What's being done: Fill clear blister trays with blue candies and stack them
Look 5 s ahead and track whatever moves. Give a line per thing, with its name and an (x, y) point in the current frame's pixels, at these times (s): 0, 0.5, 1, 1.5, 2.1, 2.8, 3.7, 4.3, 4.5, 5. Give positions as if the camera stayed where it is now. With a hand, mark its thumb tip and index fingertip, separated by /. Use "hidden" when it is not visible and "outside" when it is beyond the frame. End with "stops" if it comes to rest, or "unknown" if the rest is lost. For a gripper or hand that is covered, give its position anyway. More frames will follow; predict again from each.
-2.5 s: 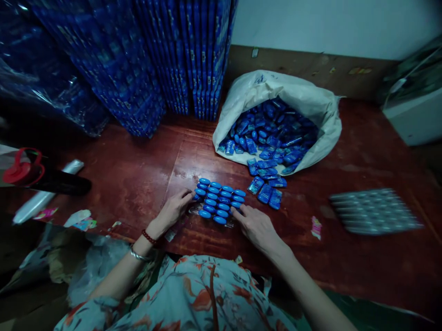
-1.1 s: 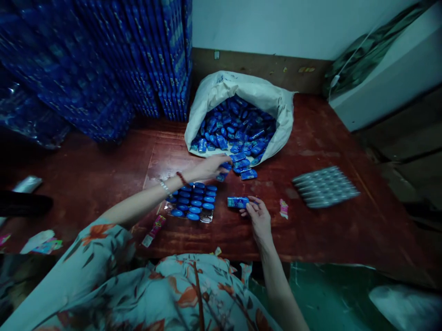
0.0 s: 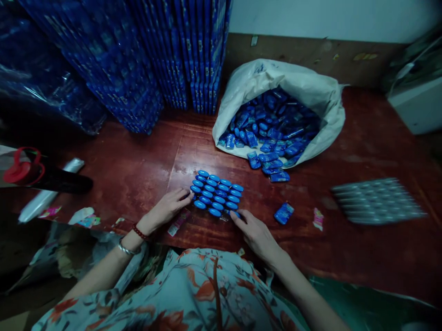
blister tray filled with blue candies: (216, 196) (212, 197) (212, 196) (224, 196) (224, 196) (224, 196) (225, 194) (230, 190) (231, 192) (226, 191)
blue candy: (193, 196) (191, 195) (191, 197) (203, 195) hidden hidden hidden hidden hidden hidden
blue candy: (284, 213) (284, 213) (284, 213) (287, 212) (260, 186) (250, 223) (242, 213) hidden hidden hidden
blue candy: (254, 161) (254, 161) (254, 161) (254, 161) (261, 156) (173, 179) (203, 196) hidden hidden hidden
left hand: (187, 201)/(195, 199) (183, 205)/(194, 202) (184, 203)/(198, 195) (198, 203)/(210, 195) (253, 163)/(259, 165) (178, 183)/(176, 171) (195, 205)/(200, 202) (221, 190)/(221, 172) (215, 185)/(218, 170) (209, 187)/(213, 174)
right hand: (244, 222)/(228, 214) (242, 221)/(225, 210) (232, 217)/(221, 208) (283, 214)/(292, 206) (261, 192)/(261, 182) (258, 231)/(252, 220) (248, 223)/(234, 213) (229, 197)/(237, 178) (233, 199)/(230, 186) (216, 206)/(212, 199)

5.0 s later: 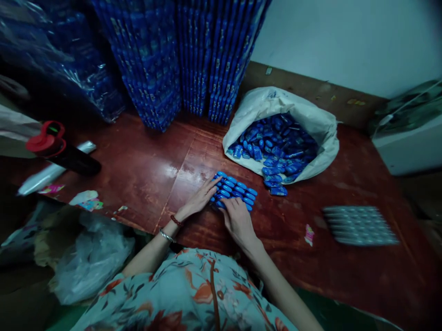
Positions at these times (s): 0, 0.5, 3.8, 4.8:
blister tray filled with blue candies: (233, 194) (233, 197) (184, 116) (184, 116)
right hand: (221, 206)/(218, 200) (220, 206)/(215, 203) (190, 140)/(192, 134) (334, 218)/(329, 216)

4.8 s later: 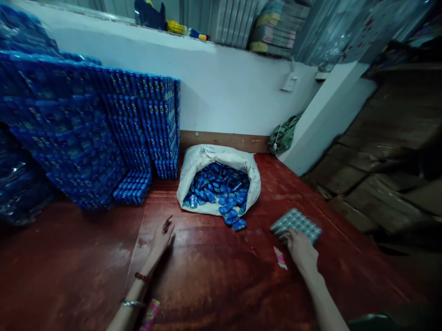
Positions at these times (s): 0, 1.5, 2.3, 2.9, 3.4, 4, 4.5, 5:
clear blister tray: (296, 226) (248, 226) (207, 237) (208, 239) (212, 247) (201, 259) stops
clear blister tray: hidden (248, 226) (206, 237) (206, 238) (139, 240) (148, 229) stops
bunch of blue candies: hidden hidden hidden hidden hidden (217, 183) (214, 185) (211, 198)
left hand: (175, 224)/(173, 217) (229, 250)/(225, 231) (206, 261)/(203, 238) (200, 262)/(195, 237) (132, 251)/(118, 244) (204, 187)/(203, 181) (206, 176)/(205, 174) (208, 194)/(206, 186)
right hand: (286, 234)/(282, 233) (266, 245)/(261, 246) (206, 251)/(205, 255) (204, 256)/(200, 262) (214, 275)/(210, 276) (234, 172)/(232, 173) (220, 171)/(220, 169) (217, 191)/(216, 183)

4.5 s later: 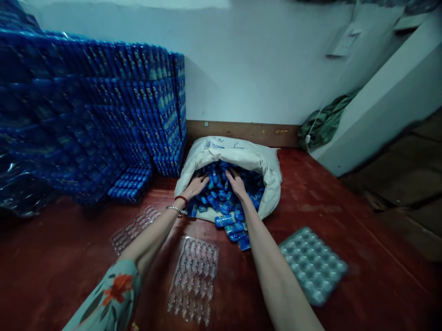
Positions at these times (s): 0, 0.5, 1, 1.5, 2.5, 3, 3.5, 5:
clear blister tray: (194, 279) (194, 279) (194, 279) (180, 327) (176, 320) outside (183, 324) (178, 317)
bunch of blue candies: (218, 187) (213, 202) (202, 227) stops
blue candy: hidden hidden hidden (160, 267) (160, 267) (160, 267) (154, 258) (176, 274)
left hand: (208, 176)/(208, 173) (206, 201)/(207, 190) (181, 237)/(186, 225) (165, 309)/(173, 290) outside/(180, 328) outside outside outside/(172, 326)
right hand: (226, 171)/(228, 167) (218, 198)/(221, 186) (209, 235)/(212, 219) (192, 288)/(187, 274) (198, 298)/(189, 283) (181, 302)/(182, 298) (160, 268)/(152, 255) (178, 246)/(179, 232)

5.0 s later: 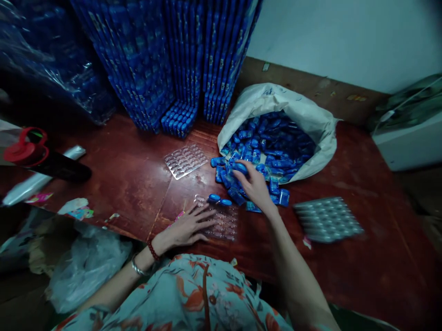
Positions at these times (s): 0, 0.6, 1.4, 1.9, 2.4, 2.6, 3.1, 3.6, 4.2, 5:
clear blister tray: (215, 219) (213, 216) (216, 216) (218, 217) (218, 217) (220, 217) (218, 216) (223, 215) stops
blue candy: (239, 168) (224, 212) (227, 209) stops
blue candy: hidden hidden hidden (247, 169) (248, 219) (252, 218) (248, 210) (244, 203) stops
blue candy: hidden hidden hidden (250, 195) (265, 230) (251, 224) (245, 222) (241, 214) stops
blue candy: hidden hidden hidden hidden hidden hidden hidden hidden (216, 172) (198, 205)
blue candy: hidden hidden (256, 206) (256, 206) (256, 206) (256, 206) (256, 206) (256, 206) (259, 206) (242, 226)
left hand: (206, 235)/(217, 219) (214, 233)/(221, 222) (212, 191)/(216, 190) (227, 172)/(225, 166) (210, 213)/(208, 201) (210, 212)/(215, 204) (211, 207)/(214, 207) (209, 204)/(217, 203) (218, 174)/(216, 165) (199, 202)/(194, 193)
right hand: (235, 172)/(234, 163) (235, 220)/(225, 208) (242, 212)/(238, 203) (238, 198)/(238, 189) (242, 228)/(240, 218) (236, 227)/(229, 217) (229, 228)/(222, 221) (234, 222)/(226, 218) (252, 214)/(249, 202) (256, 228)/(251, 222)

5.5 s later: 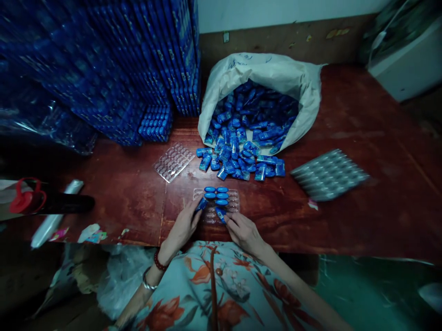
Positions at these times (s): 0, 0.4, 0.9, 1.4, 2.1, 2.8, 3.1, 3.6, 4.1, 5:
blue candy: (202, 205) (204, 212) (207, 209) (207, 202) (211, 198) stops
blue candy: (205, 162) (205, 162) (205, 162) (205, 162) (205, 162) (208, 159) (198, 166) (208, 206) stops
blue candy: hidden hidden hidden hidden hidden hidden hidden (214, 160) (214, 160) (184, 202)
blue candy: hidden hidden hidden hidden hidden hidden hidden hidden (226, 163) (224, 214)
left hand: (201, 210)/(203, 195) (210, 220)/(207, 203) (209, 212)/(212, 203) (203, 204)/(208, 203) (206, 201)/(215, 199) (210, 164)/(209, 152) (202, 171)/(199, 163) (201, 209)/(210, 204) (206, 206)/(211, 199) (182, 204)/(180, 195)
right hand: (229, 222)/(221, 219) (225, 223)/(222, 221) (224, 224)/(219, 218) (226, 220)/(218, 212) (234, 219)/(225, 210) (231, 212)/(220, 207) (222, 210)/(215, 205) (243, 204)/(232, 195) (224, 174)/(224, 162) (230, 219)/(226, 211)

